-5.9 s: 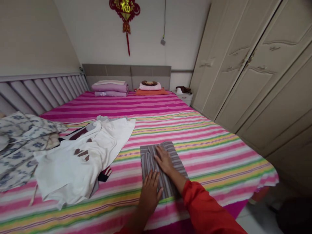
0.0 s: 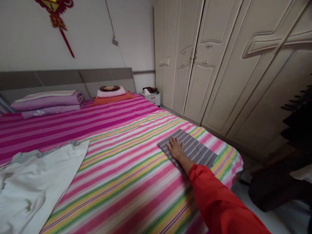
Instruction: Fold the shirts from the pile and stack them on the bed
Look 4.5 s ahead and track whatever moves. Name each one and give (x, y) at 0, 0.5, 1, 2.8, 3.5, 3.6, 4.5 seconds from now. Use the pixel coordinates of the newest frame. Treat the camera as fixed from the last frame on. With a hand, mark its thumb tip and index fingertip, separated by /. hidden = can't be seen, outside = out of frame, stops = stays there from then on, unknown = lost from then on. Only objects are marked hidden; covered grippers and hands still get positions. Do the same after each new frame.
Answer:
white T-shirt with ARMS print: (34, 189) (34, 189) (34, 189) outside outside outside outside
right hand: (168, 142)/(170, 137) (202, 151)/(207, 147) (154, 150)/(157, 143) outside/(145, 232) outside outside outside

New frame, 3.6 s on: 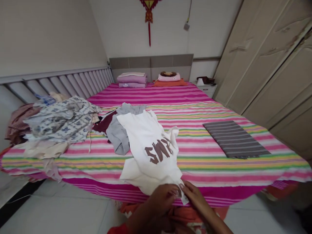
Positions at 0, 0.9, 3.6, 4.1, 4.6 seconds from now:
white T-shirt with ARMS print: (149, 151) (167, 152) (161, 120) (157, 137) (156, 137)
right hand: (180, 183)/(175, 182) (202, 176)/(201, 176) (212, 142)/(208, 141) (204, 175)/(194, 165) (217, 143)/(216, 149)

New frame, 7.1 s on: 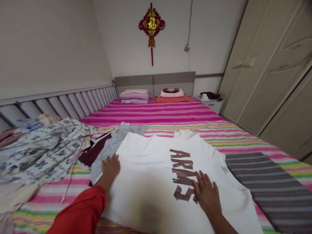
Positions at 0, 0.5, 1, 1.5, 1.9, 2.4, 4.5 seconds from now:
white T-shirt with ARMS print: (158, 182) (160, 174) (160, 174) (160, 172) (157, 169) (159, 179) (160, 189)
right hand: (194, 181)/(195, 171) (194, 183)/(195, 172) (195, 183)/(195, 172) (194, 182)/(195, 172) (193, 179)/(193, 170) (194, 179)/(194, 170) outside

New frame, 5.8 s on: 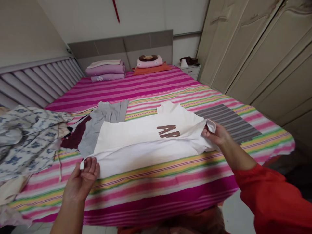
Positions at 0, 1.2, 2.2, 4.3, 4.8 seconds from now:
white T-shirt with ARMS print: (146, 142) (144, 143) (144, 143) (143, 136) (145, 144)
left hand: (81, 164)/(85, 160) (143, 159)/(142, 150) (143, 160)/(142, 150) unknown

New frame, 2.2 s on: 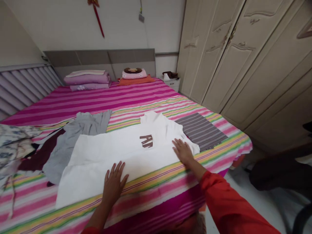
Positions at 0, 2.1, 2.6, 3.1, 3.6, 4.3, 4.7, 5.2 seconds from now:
white T-shirt with ARMS print: (127, 155) (126, 147) (128, 155) (129, 155) stops
right hand: (174, 148)/(172, 141) (168, 148)/(169, 143) (168, 149)/(170, 144) (168, 150)/(169, 145) (167, 135)/(167, 131) (160, 135)/(160, 132) (161, 134)/(158, 132) (159, 132)/(157, 131)

